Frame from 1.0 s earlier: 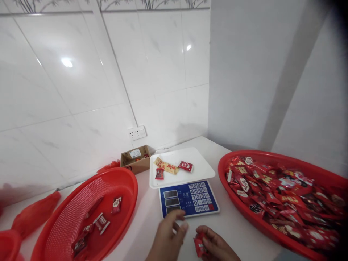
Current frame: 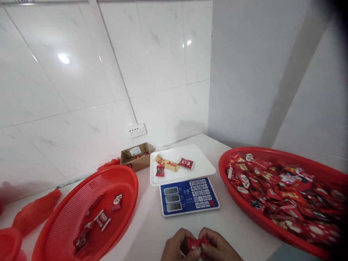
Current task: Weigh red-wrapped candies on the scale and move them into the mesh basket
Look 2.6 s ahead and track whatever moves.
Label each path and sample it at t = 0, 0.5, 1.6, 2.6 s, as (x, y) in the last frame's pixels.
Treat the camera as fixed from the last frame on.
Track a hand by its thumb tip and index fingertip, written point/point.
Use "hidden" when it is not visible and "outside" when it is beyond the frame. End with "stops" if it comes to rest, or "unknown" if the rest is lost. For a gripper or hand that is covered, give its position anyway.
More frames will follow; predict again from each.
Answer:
small red candy with gold print: (194, 244) (187, 234) (170, 170) (173, 173)
left hand: (201, 253)/(195, 246) (190, 237)/(187, 236) (167, 172)/(168, 165) (195, 243)/(194, 245)
right hand: (203, 244)/(203, 247) (203, 241)/(201, 242) (203, 245)/(194, 226) (200, 247)/(197, 248)

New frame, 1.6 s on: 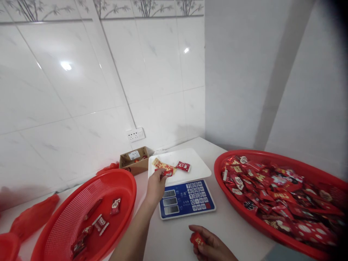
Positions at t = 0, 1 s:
left hand: (165, 175)/(166, 168) (191, 245)/(190, 247)
right hand: (198, 245)/(191, 228) (196, 248)/(193, 250)

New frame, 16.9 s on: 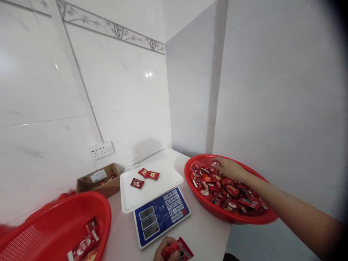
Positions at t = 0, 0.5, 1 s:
right hand: (213, 164)/(212, 161) (156, 175)/(155, 163) (183, 236)/(178, 231)

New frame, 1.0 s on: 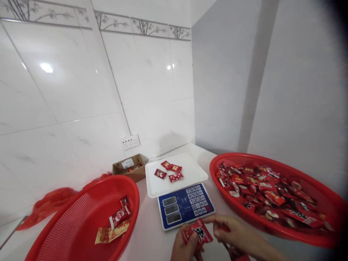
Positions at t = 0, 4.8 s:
red candy packet with black lettering: (198, 233) (167, 175)
right hand: (210, 230)/(204, 225) (239, 187)/(232, 178)

